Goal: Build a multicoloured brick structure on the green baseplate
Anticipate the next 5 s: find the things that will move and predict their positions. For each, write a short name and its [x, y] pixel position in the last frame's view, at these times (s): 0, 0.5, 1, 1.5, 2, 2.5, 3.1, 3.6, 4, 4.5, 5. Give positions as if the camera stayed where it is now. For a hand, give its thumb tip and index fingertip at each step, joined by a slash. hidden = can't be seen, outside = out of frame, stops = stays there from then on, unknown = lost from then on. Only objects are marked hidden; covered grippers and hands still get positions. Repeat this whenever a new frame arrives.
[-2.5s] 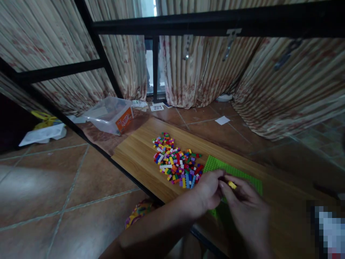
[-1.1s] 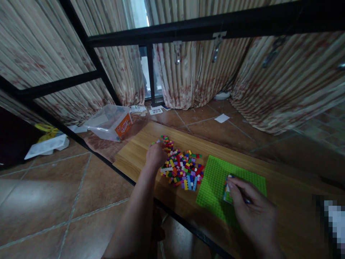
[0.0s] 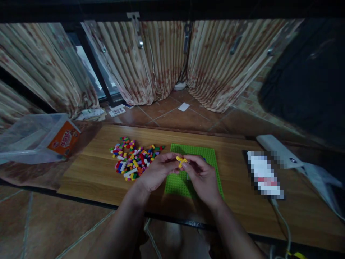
long yellow brick: [183, 163] [189, 162] [195, 163] [216, 155] [210, 157] [205, 157] [205, 158] [206, 158] [205, 159] [203, 161] [203, 161]
yellow brick: [179, 158] [185, 161] [191, 165] [152, 147] [153, 148] [153, 150] [186, 158] [203, 161] hidden hidden hidden
left hand: [185, 164]/[183, 160] [190, 159]/[190, 162] [196, 163]/[192, 166] [154, 150]/[156, 152] [137, 154]/[138, 152] [157, 150]/[158, 148] [190, 159]/[193, 155] [200, 162]/[202, 159] [198, 162]/[200, 160] [150, 153]/[154, 153] unknown
right hand: [184, 164]/[182, 158] [188, 163]/[185, 161] [193, 164]/[191, 161] [218, 155]/[218, 153] [213, 158]/[211, 156] [208, 159]/[206, 157] [207, 160]/[205, 157] [208, 159]/[205, 157] [207, 160]/[206, 157] [174, 180]/[167, 177] [163, 180]/[159, 176]

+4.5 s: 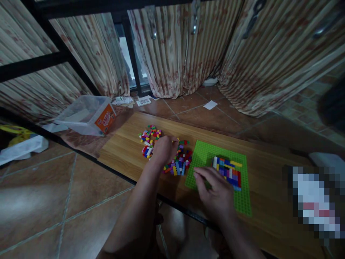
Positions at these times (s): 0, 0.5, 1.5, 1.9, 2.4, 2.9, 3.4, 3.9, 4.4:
long light blue brick: [183, 168] [184, 167] [221, 158] [222, 158] [222, 158] [222, 157] [224, 156] [223, 159] hidden
right hand: [199, 175]/[193, 170] [185, 172]/[181, 168] [232, 161]/[224, 160] [231, 161]/[225, 157] [232, 160]/[225, 158] [231, 158]/[224, 158] [231, 156]/[224, 157] [238, 155]/[228, 157] [217, 166]/[212, 162]

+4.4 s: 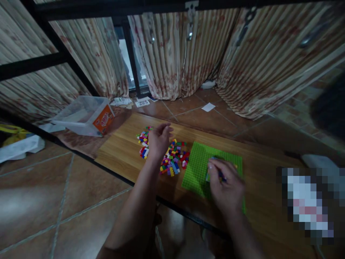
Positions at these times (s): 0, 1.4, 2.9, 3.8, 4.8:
left hand: [169, 128]/[172, 125] [139, 125]/[141, 125] [206, 163]/[209, 158] [209, 169]/[212, 166] [195, 152]/[200, 149]
right hand: [213, 167]/[208, 163] [169, 158]/[168, 149] [219, 163]/[213, 160] [219, 157]/[219, 157] [208, 159]/[206, 158]

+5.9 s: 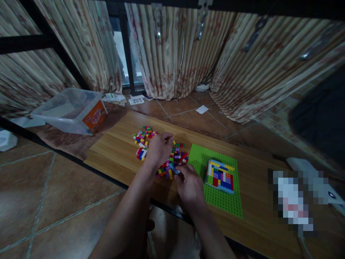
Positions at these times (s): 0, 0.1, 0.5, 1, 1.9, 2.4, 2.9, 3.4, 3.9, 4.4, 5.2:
long light blue brick: [174, 168] [174, 168] [174, 167] [179, 168] stops
long red brick: hidden hidden hidden hidden hidden [210, 158] [234, 170] [227, 166] stops
left hand: [171, 139]/[175, 136] [172, 139]/[175, 137] [166, 137]/[169, 134] [180, 151]/[185, 148] [182, 153]/[187, 154] [211, 154]/[209, 149] [210, 164]/[215, 156] [214, 170]/[222, 162] [211, 172]/[221, 162] [213, 174]/[221, 163] [171, 128]/[170, 125]
right hand: [179, 175]/[174, 168] [179, 174]/[174, 168] [182, 170]/[176, 166] [185, 167]/[180, 165] [196, 167]/[190, 165] [214, 163]/[209, 160] [241, 174]/[236, 172] [232, 168]/[231, 168] [234, 165]/[232, 166] [235, 164]/[232, 166] [194, 176]/[189, 175]

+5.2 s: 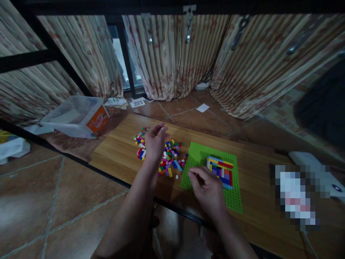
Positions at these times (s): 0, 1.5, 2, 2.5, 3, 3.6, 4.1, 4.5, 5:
long light blue brick: [178, 165] [206, 165] [217, 166] [226, 166] [225, 165] [226, 165] [222, 168] [219, 167] [232, 160]
left hand: [168, 128]/[167, 125] [203, 163]/[207, 162] [205, 161]/[210, 161] [210, 163]/[217, 157] [213, 165]/[220, 159] [213, 165]/[219, 164] [213, 167]/[218, 167] [180, 164]/[186, 167] [178, 162]/[180, 165]
right hand: [192, 173]/[187, 172] [211, 169]/[209, 165] [225, 172]/[221, 168] [236, 169]/[231, 168] [234, 168]/[232, 165] [233, 168]/[232, 166] [229, 171]/[229, 172] [228, 171]/[225, 169] [237, 166]/[230, 166]

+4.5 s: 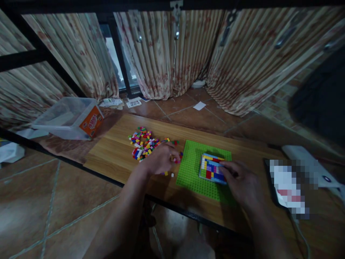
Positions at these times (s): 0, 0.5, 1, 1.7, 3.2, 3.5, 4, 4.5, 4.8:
long light blue brick: [214, 164] [226, 157] [202, 160] [172, 165] stops
dark blue brick: hidden hidden [188, 147] [220, 162] [223, 162] [225, 162] [223, 165] stops
left hand: [175, 162]/[182, 165] [173, 161]/[175, 163] [187, 149]/[191, 148] [215, 163]/[220, 159] [214, 166]/[224, 163] [213, 164]/[223, 162] [188, 142]/[193, 136] [163, 126]/[162, 123] [166, 127]/[165, 125]
right hand: [223, 167]/[220, 166] [231, 162]/[224, 162] [181, 167]/[179, 170] [227, 165]/[220, 162] [225, 161]/[228, 162] [227, 161]/[229, 162] [242, 157]/[239, 162] [183, 172]/[179, 172] [174, 170]/[170, 164]

